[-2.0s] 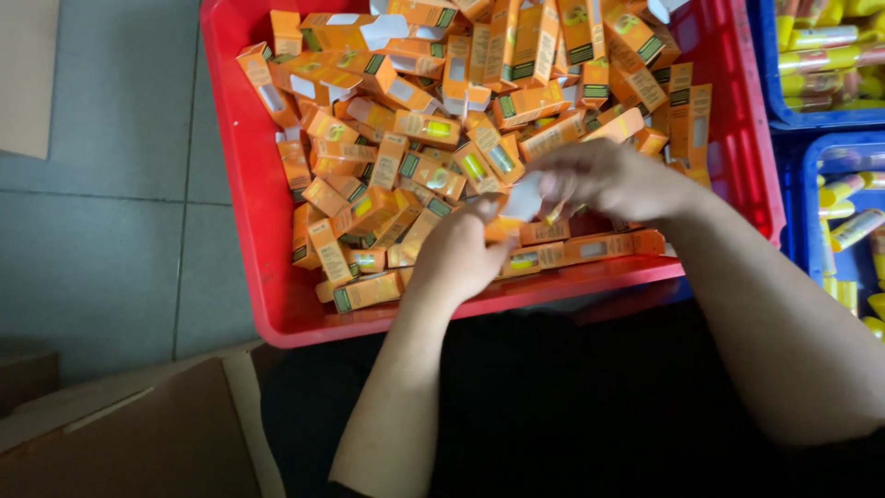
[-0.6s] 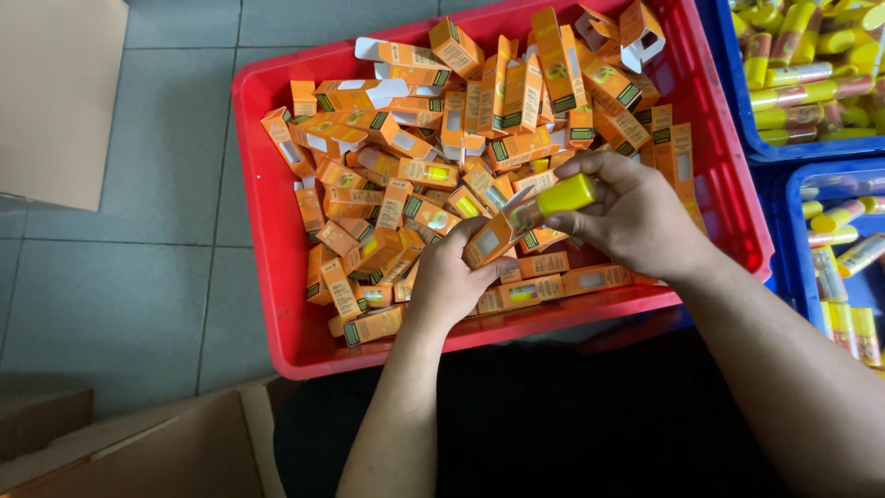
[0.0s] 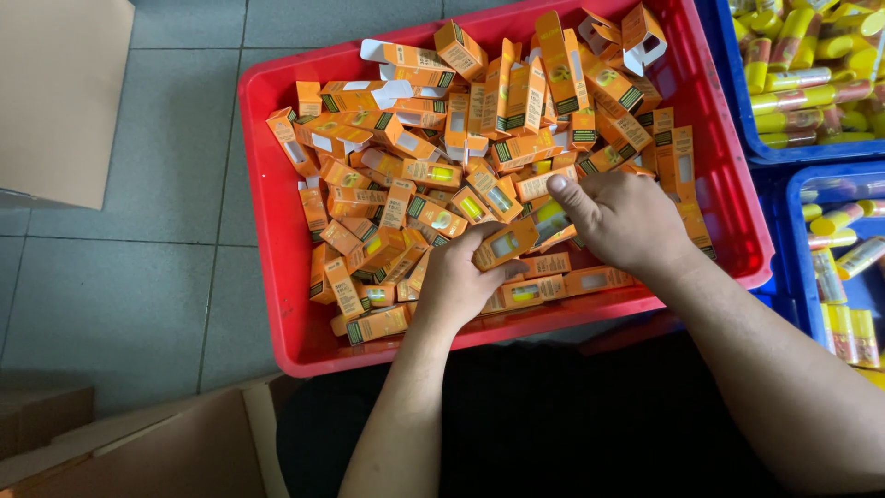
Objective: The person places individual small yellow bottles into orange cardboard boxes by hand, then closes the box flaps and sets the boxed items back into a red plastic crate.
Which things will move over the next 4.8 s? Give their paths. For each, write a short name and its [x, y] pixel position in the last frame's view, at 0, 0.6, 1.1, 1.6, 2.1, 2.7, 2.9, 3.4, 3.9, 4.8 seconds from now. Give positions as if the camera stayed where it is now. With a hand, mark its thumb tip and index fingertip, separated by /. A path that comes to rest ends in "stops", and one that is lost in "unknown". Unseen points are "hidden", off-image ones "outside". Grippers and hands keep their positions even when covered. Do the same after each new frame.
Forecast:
orange cardboard box: [506, 242] [504, 236] [501, 231] [495, 227] [498, 235] [500, 240] [500, 242] [500, 241] [509, 240] [497, 231]
small yellow bottle: [548, 220] [524, 227] [513, 235] hidden hidden hidden hidden hidden hidden hidden
left hand: [528, 270]/[504, 231] [528, 261]/[502, 225] [507, 250]/[488, 200] [504, 246]/[469, 201] [502, 253]/[482, 210] [505, 255]/[498, 222] [509, 256]/[501, 223] [502, 252]/[502, 220] [528, 257]/[504, 216] [505, 245]/[491, 218]
right hand: [554, 173]/[592, 233] [567, 193]/[548, 212] [514, 218]/[500, 217] [508, 232]/[494, 212] [514, 247]/[496, 222] [506, 249]/[497, 226] [507, 253]/[497, 228] [509, 253]/[498, 228] [526, 230]/[511, 223] [510, 236]/[492, 212]

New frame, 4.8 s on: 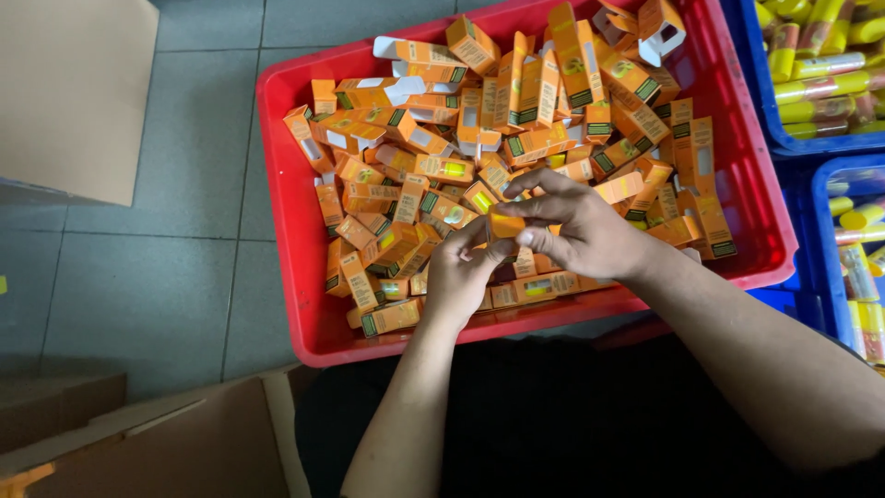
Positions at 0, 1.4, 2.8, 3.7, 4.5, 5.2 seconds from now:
orange cardboard box: [505, 227] [497, 235] [484, 236] [450, 234] stops
left hand: [514, 240]/[500, 213] [527, 250]/[504, 223] [502, 235]/[481, 226] [442, 222]/[429, 197] [438, 222]/[429, 204] [440, 222]/[432, 204]
right hand: [517, 232]/[500, 208] [538, 232]/[522, 228] [522, 238]/[486, 202] [552, 290]/[541, 269] [569, 266]/[576, 257] [578, 246]/[579, 233]

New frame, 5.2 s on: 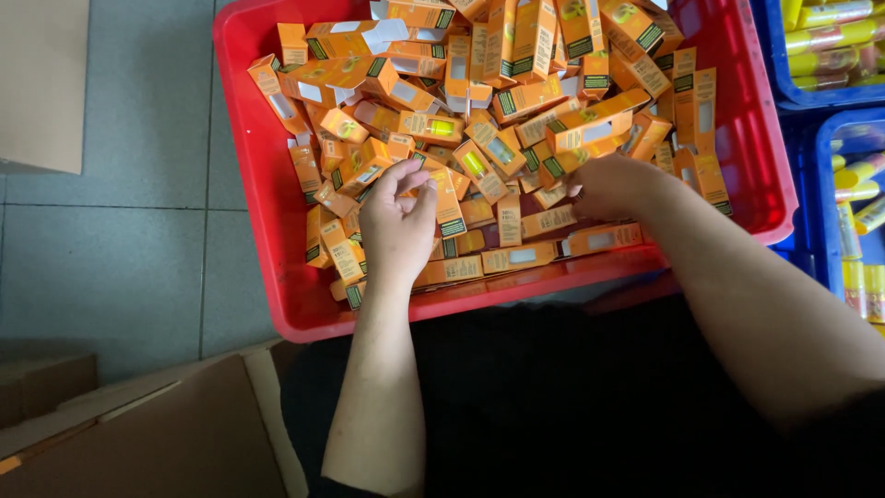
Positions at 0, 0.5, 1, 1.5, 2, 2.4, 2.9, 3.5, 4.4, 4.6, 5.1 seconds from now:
orange cardboard box: hidden hidden [538, 186] [352, 166] [367, 168] [448, 165] [505, 203] [507, 202] [515, 209] [518, 214] [511, 199]
small yellow bottle: hidden hidden hidden [619, 189] [607, 170] [595, 151] [566, 158] [528, 184] [526, 210] [523, 218] [523, 203]
left hand: [431, 185]/[422, 166] [432, 186]/[423, 167] [525, 223]/[494, 160] [374, 178]/[359, 167] [388, 180]/[367, 158] [464, 200]/[450, 179] [519, 230]/[504, 184] [522, 223]/[507, 176] [522, 220]/[513, 178] [525, 226]/[517, 187] [505, 213]/[488, 168]
right hand: [576, 212]/[577, 198] [561, 239]/[566, 218] [577, 201]/[557, 198] [653, 172]/[655, 174] [622, 173]/[632, 175] [623, 172]/[610, 132] [591, 156]/[595, 151] [558, 186]/[565, 175] [536, 200]/[495, 188] [527, 218]/[495, 200] [527, 189]/[505, 172]

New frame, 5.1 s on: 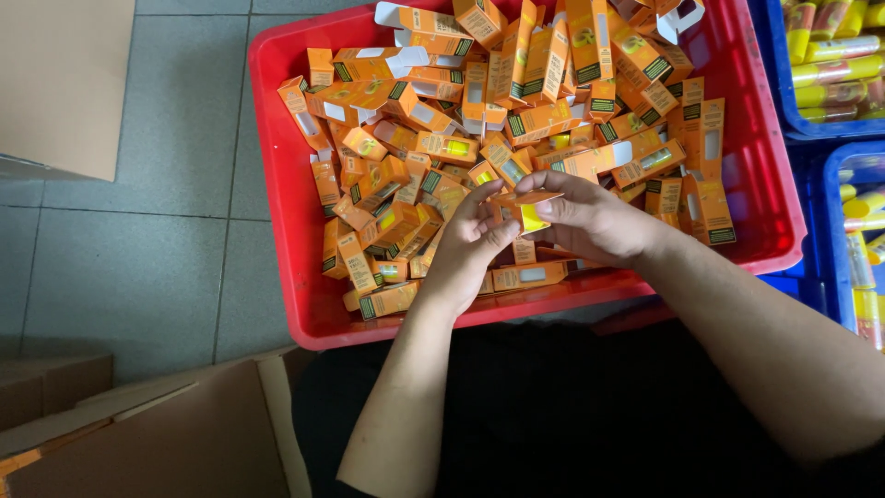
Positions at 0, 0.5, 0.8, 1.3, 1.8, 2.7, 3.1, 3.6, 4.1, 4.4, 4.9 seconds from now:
orange cardboard box: [523, 213] [519, 216] [520, 220] [529, 213] [523, 219] [513, 213] [513, 212] [493, 206] [417, 200] [416, 211] [410, 211]
left hand: [517, 226]/[501, 184] [531, 240]/[505, 186] [529, 238]/[509, 191] [534, 232]/[510, 193] [539, 235]/[510, 197] [521, 222]/[513, 204] [526, 225]/[493, 202] [509, 221]/[494, 202] [428, 220]/[405, 213] [415, 229]/[386, 221] [415, 205]/[410, 185]
right hand: [538, 204]/[517, 188] [532, 234]/[521, 200] [523, 241]/[520, 206] [522, 227]/[519, 198] [525, 213]/[517, 204] [512, 224]/[507, 204] [516, 223]/[516, 214] [507, 226]/[486, 205] [624, 179]/[637, 190] [614, 222]/[637, 199] [596, 229]/[605, 213]

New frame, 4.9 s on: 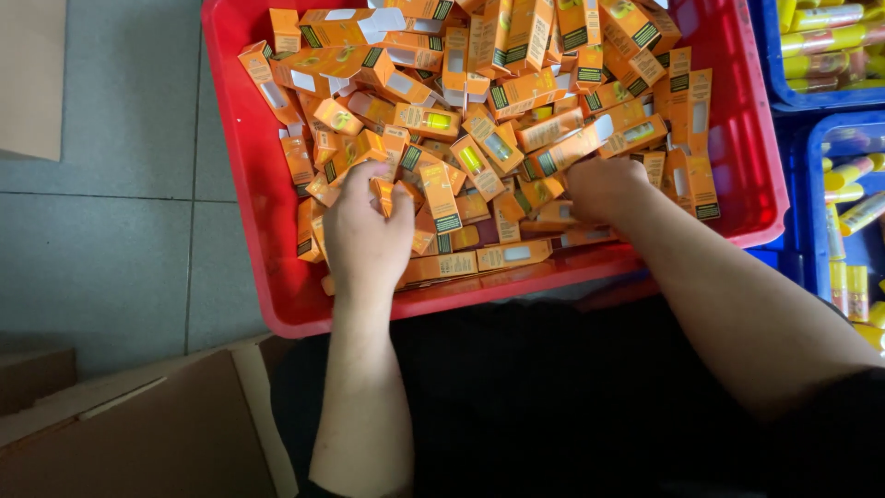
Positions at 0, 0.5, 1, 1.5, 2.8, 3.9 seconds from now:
orange cardboard box: [382, 196] [363, 248] stops
orange cardboard box: hidden [485, 186] [370, 159] [364, 161] [361, 157] [460, 189]
left hand: [389, 189]/[383, 168] [541, 218]/[483, 169] [402, 188]/[359, 163] [403, 188]/[362, 152] [396, 178]/[361, 149] [471, 216]/[450, 161]
right hand: [577, 209]/[586, 193] [513, 208]/[484, 158] [623, 240]/[647, 236] [673, 223]/[659, 212] [540, 160]/[549, 157] [604, 150]/[622, 103]

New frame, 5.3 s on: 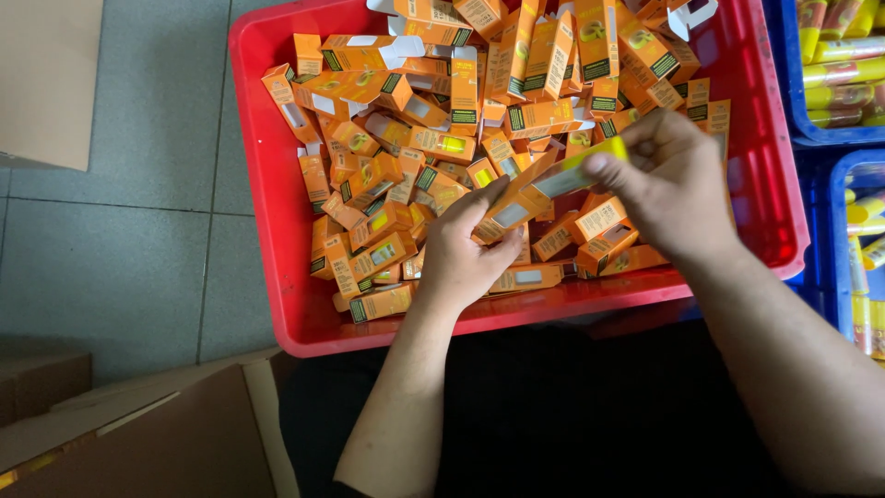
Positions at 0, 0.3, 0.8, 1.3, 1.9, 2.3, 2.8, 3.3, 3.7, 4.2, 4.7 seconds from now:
orange cardboard box: [513, 206] [516, 204] [517, 205] [519, 203] [519, 212] [519, 216] [516, 217] [509, 219] [499, 223] [514, 217] [521, 202]
small yellow bottle: [581, 167] [546, 182] [526, 212] hidden hidden hidden hidden hidden hidden hidden hidden
left hand: [514, 232]/[506, 181] [522, 230]/[509, 175] [518, 222]/[506, 172] [526, 233]/[483, 155] [517, 246]/[479, 165] [514, 251]/[486, 176] [510, 244]/[501, 189] [507, 238]/[500, 193] [510, 230]/[502, 194] [516, 228]/[514, 192] [514, 211]/[510, 189]
right hand: [590, 162]/[617, 153] [561, 174]/[570, 162] [546, 194]/[524, 189] [534, 228]/[522, 178] [528, 255]/[511, 183] [527, 256]/[511, 187] [514, 235]/[504, 181] [517, 230]/[499, 189] [540, 240]/[509, 206] [523, 237]/[507, 200] [522, 222]/[518, 189]

